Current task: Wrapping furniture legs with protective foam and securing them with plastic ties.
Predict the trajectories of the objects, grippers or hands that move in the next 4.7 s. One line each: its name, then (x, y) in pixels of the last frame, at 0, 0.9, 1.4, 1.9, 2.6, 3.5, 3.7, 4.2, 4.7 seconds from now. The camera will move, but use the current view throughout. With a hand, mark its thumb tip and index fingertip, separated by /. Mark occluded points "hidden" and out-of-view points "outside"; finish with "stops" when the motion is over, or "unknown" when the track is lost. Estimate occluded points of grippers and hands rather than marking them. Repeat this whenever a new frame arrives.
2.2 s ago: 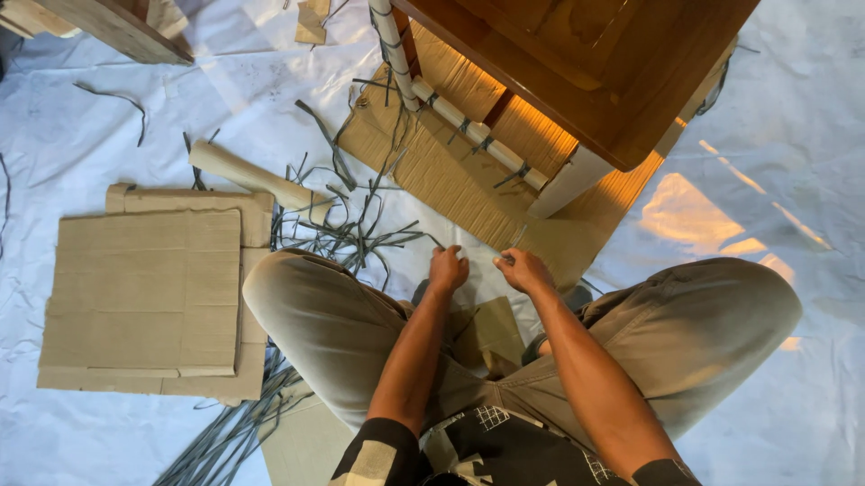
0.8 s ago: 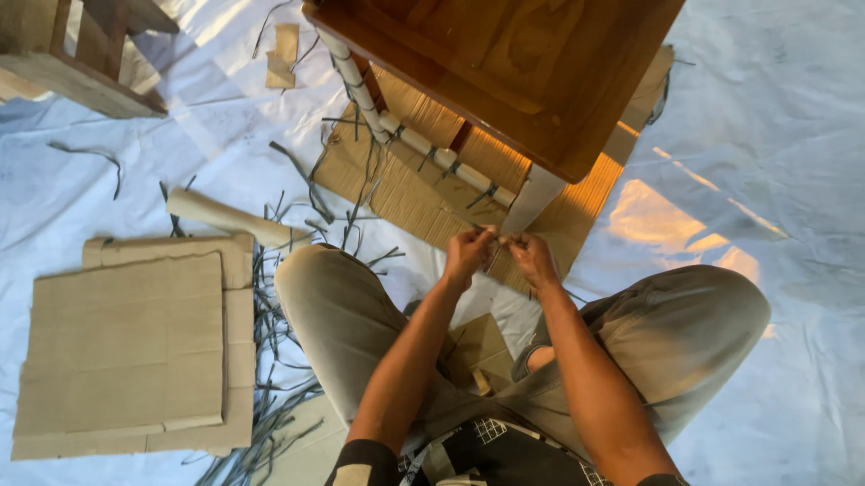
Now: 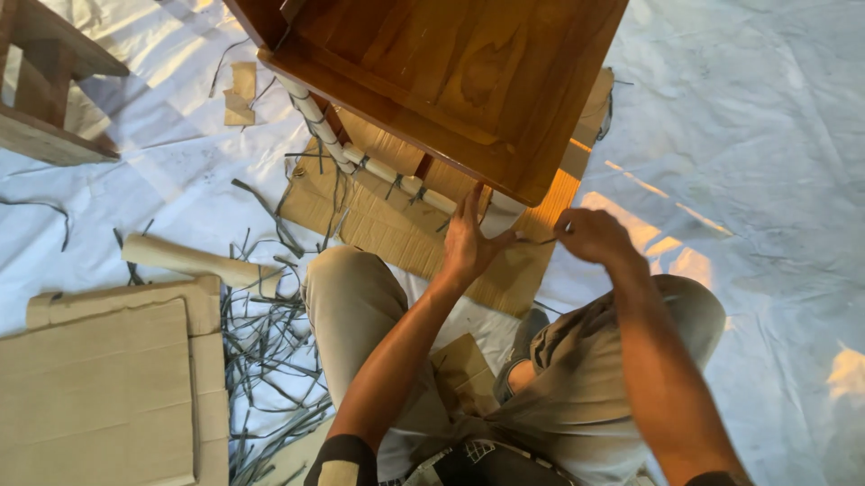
thin dark plastic tie strip: (535, 242) (486, 215) (483, 202) (472, 198) (482, 219) (503, 225) (502, 225) (497, 236) (497, 220)
left hand: (511, 233)/(480, 185) (507, 224)/(482, 202) (482, 188)/(480, 175) (477, 190)/(476, 196) (486, 215)/(486, 218) (498, 217)/(496, 222) (498, 219)/(497, 225) (501, 225)/(500, 227) (506, 231)/(508, 229)
right hand: (561, 233)/(560, 233) (502, 228)/(509, 201) (502, 221)/(512, 198) (502, 216)/(515, 181) (493, 213)/(519, 197) (518, 225)/(519, 216) (515, 234)/(510, 226) (517, 252)/(511, 242) (499, 219)/(503, 212)

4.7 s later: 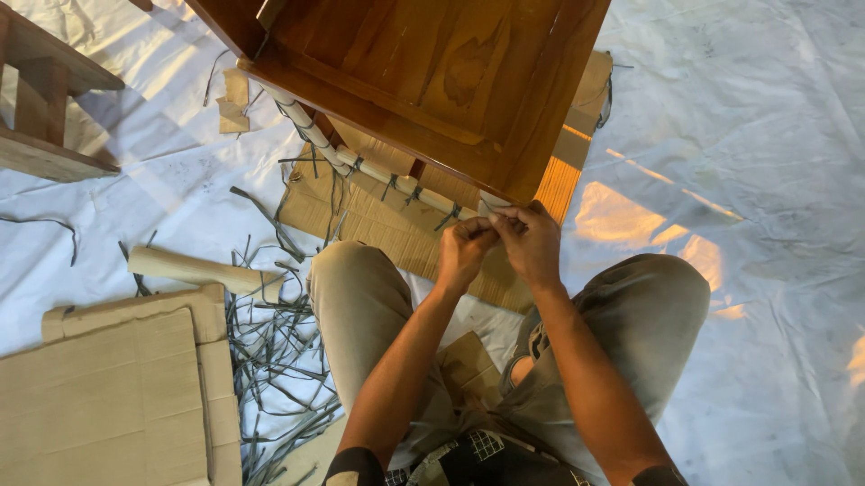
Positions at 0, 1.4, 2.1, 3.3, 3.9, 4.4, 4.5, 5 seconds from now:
left hand: (500, 232)/(502, 230) (493, 221)/(493, 226) (493, 208)/(491, 217) (489, 228)/(488, 227) (481, 217)/(479, 218) (487, 231)/(486, 228) stops
right hand: (492, 220)/(496, 213) (514, 223)/(500, 214) (505, 220)/(503, 218) (519, 224)/(512, 215) (529, 213)/(533, 212) (520, 219)/(523, 219) (513, 219)/(515, 219) (509, 224)/(497, 213)

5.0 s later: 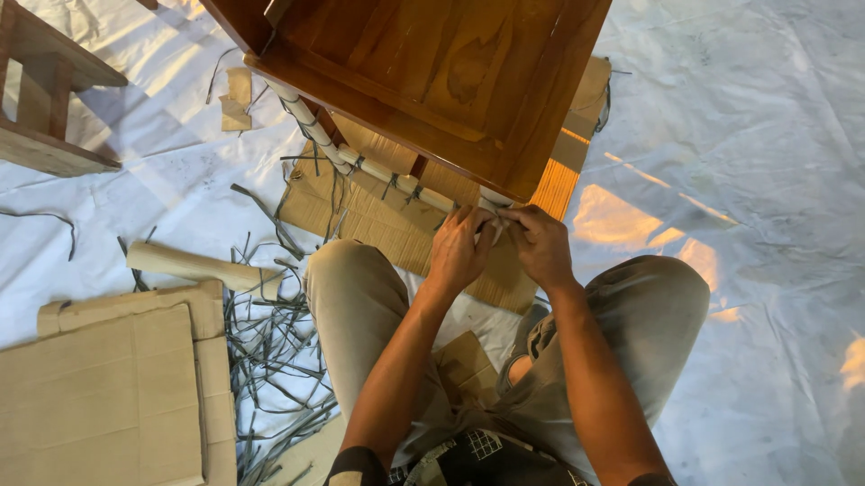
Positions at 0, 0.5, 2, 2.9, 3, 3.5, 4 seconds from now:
left hand: (492, 228)/(492, 229) (472, 205)/(492, 212) (496, 230)/(502, 224) (491, 217)/(492, 215) stops

